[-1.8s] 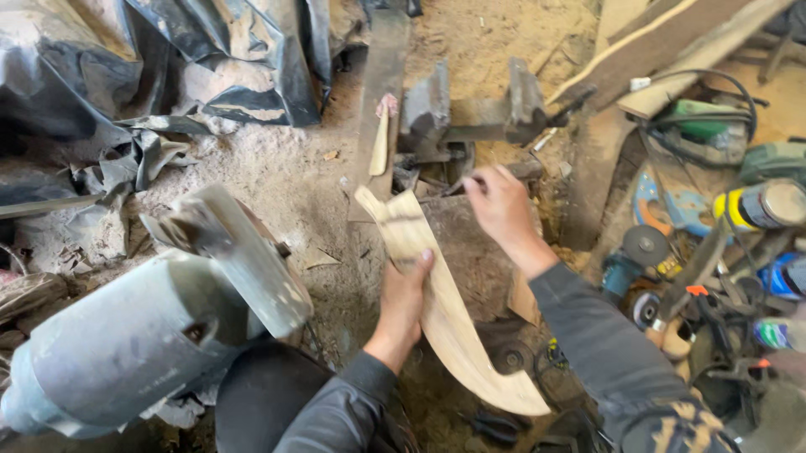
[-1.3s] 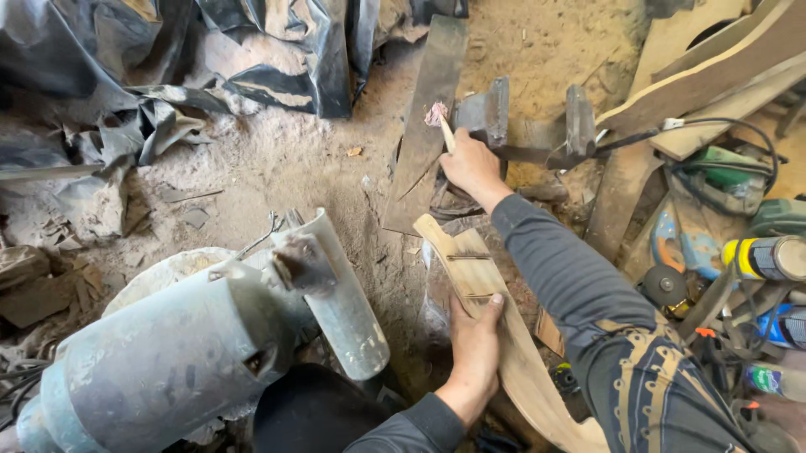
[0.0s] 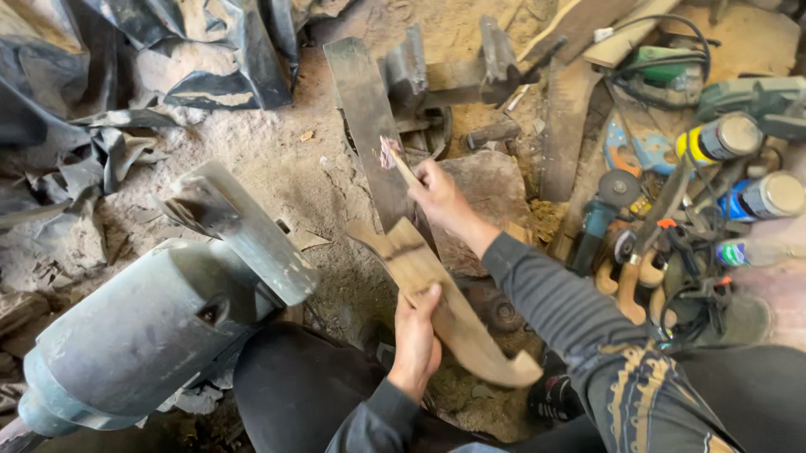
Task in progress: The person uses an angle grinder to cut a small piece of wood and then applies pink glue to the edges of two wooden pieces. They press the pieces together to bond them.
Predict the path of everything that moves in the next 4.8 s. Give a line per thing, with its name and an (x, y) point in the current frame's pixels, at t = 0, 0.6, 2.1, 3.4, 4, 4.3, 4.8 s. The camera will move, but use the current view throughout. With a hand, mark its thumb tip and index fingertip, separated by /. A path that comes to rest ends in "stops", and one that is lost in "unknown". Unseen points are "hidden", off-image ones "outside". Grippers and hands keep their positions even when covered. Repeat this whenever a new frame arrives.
curved wooden knife sheath: (443, 306) (400, 336) (419, 231) (405, 249) (411, 297) (410, 286) (414, 251)
thin wooden applicator stick: (405, 171) (482, 265) (461, 278) (452, 286) (475, 261) stops
long dark flat board with pink glue blob: (380, 148) (470, 273) (458, 208) stops
left hand: (434, 288)/(427, 272) (413, 339)/(404, 306) (409, 177)/(437, 191) (407, 201)/(424, 217) (422, 248)/(433, 264) (413, 235)/(430, 251) (402, 210)/(420, 216)
right hand: (409, 188)/(414, 177) (481, 279)/(485, 268) (469, 297)/(466, 277) (464, 307)/(460, 287) (476, 278)/(476, 260) (479, 279)/(478, 260) (473, 283)/(472, 263)

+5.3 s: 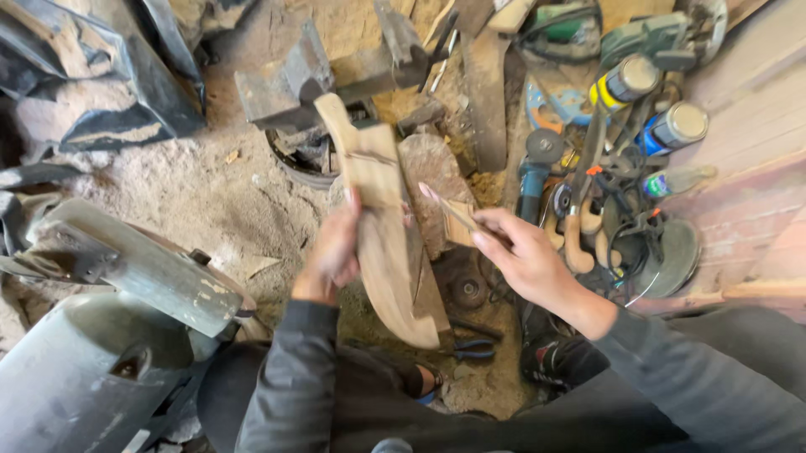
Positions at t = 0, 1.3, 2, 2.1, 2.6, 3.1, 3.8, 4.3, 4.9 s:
curved wooden knife sheath: (382, 226) (414, 276) (414, 277) (412, 277) (409, 282) (413, 292) (399, 292) (405, 295) (412, 299)
thin wooden applicator stick: (460, 216) (444, 252) (444, 250) (441, 249) (456, 255) (460, 256) (466, 256) (460, 263) (467, 258)
left hand: (346, 191)/(390, 199) (363, 214)/(432, 218) (372, 214)/(424, 207) (375, 213)/(424, 204) (378, 208)/(437, 219) (398, 213)/(429, 209) (374, 216)/(424, 222) (381, 216)/(430, 225) (400, 219)/(440, 230)
right hand: (478, 240)/(476, 219) (486, 279)/(457, 262) (466, 275)/(458, 252) (462, 277)/(456, 252) (491, 280)/(477, 261) (480, 280)/(470, 252) (489, 283)/(476, 252) (495, 290)/(462, 268) (495, 280)/(478, 258)

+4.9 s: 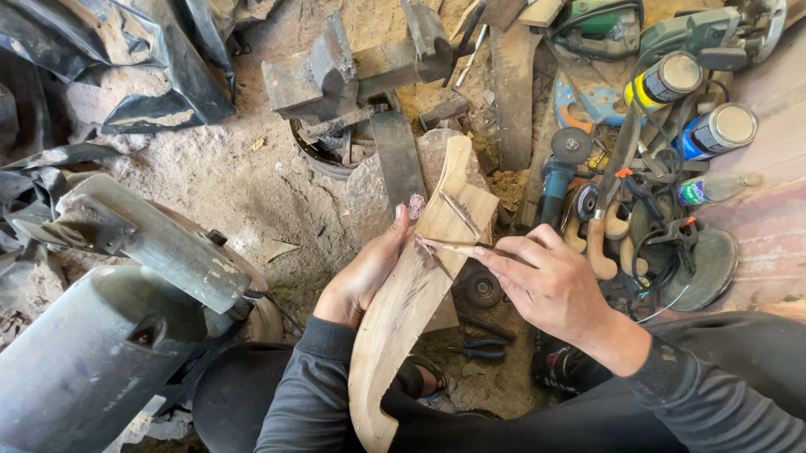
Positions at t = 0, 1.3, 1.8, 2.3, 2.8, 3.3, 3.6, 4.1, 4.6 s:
curved wooden knife sheath: (412, 289) (402, 282) (413, 286) (400, 281) (411, 271) (406, 274) (411, 273) stops
thin wooden applicator stick: (466, 250) (478, 267) (475, 266) (478, 276) (476, 257) (486, 262) (478, 257) (471, 252) (477, 244)
left hand: (403, 208)/(445, 223) (386, 199)/(433, 211) (405, 207)/(447, 221) (382, 203)/(426, 210) (382, 196)/(433, 202) (377, 196)/(430, 210) (386, 195)/(440, 204) (376, 193)/(432, 201) (385, 193)/(440, 206)
right hand: (494, 275)/(476, 251) (504, 291)/(490, 270) (493, 285)/(476, 261) (503, 300)/(486, 273) (499, 285)/(487, 249) (517, 283)/(498, 255) (507, 278)/(487, 249) (499, 274)/(482, 246) (501, 268)/(486, 236)

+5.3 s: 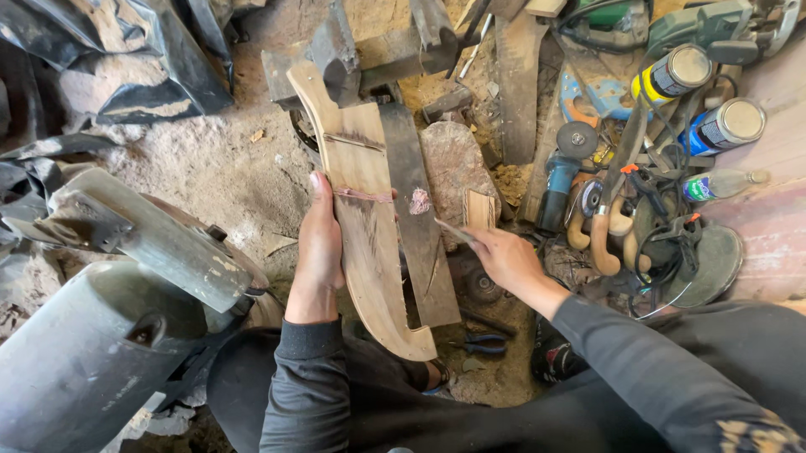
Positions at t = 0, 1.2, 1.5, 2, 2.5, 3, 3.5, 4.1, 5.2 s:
curved wooden knife sheath: (365, 226) (364, 220) (373, 228) (411, 263) (413, 270) (409, 270) (422, 259) (429, 264) (417, 264)
thin wooden applicator stick: (461, 235) (426, 226) (443, 179) (438, 225) (457, 229) (459, 238) (476, 216) (480, 206) (516, 215)
left hand: (315, 177)/(374, 176) (306, 171)/(372, 171) (321, 172)/(384, 166) (378, 193)/(434, 198) (389, 194)/(448, 211) (387, 194)/(444, 209) (387, 193)/(444, 200) (391, 203)/(452, 211) (369, 197)/(445, 213)
right hand: (472, 244)/(462, 226) (435, 232)/(426, 218) (454, 196)/(445, 169) (474, 252)/(443, 223) (486, 253)/(463, 230) (487, 264)/(465, 239) (499, 240)/(487, 209) (500, 239)/(477, 203) (552, 244)/(529, 208)

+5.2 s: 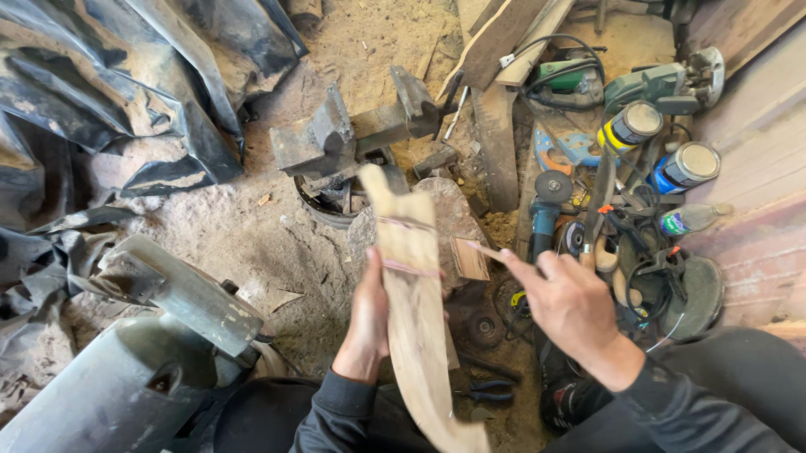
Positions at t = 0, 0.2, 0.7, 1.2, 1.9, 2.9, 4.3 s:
curved wooden knife sheath: (413, 306) (409, 279) (448, 277) (390, 223) (361, 213) (433, 219) (440, 228)
thin wooden applicator stick: (496, 255) (491, 254) (493, 246) (520, 217) (429, 265) (418, 247) (420, 273)
left hand: (367, 247)/(435, 258) (343, 258)/(404, 233) (327, 271)/(364, 230) (287, 267)/(312, 244) (283, 262)/(304, 239) (345, 277)/(360, 237) (353, 275)/(368, 237)
right hand: (530, 279)/(505, 248) (500, 277)/(501, 264) (503, 266)/(507, 266) (522, 251)/(523, 227) (444, 277)/(433, 260) (436, 268)/(426, 237) (437, 294)/(424, 263)

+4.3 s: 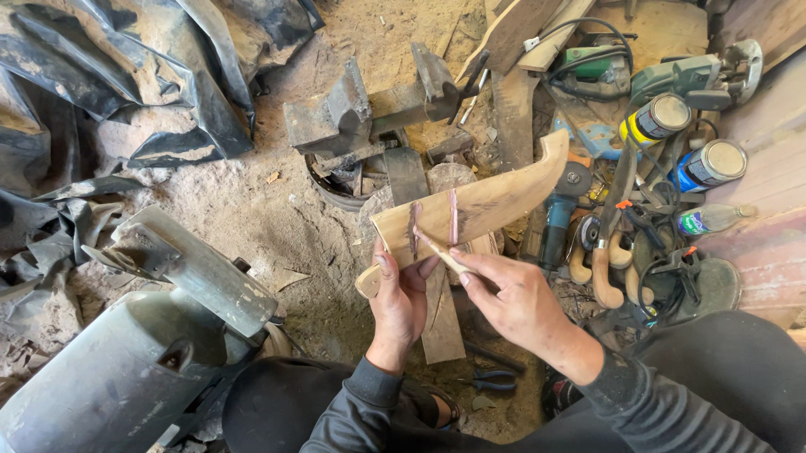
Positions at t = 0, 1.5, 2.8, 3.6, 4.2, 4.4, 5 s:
thin wooden applicator stick: (447, 257) (452, 230) (440, 234) (458, 244) (441, 270) stops
left hand: (377, 256)/(392, 218) (378, 257)/(397, 217) (368, 261)/(388, 220) (372, 261)/(395, 222) (362, 259)/(386, 218) stops
right hand: (464, 280)/(452, 247) (475, 265)/(465, 220) (459, 264)/(451, 228) (465, 271)/(460, 235) (461, 302)/(450, 270) (462, 311)/(452, 278) (450, 305)/(447, 271)

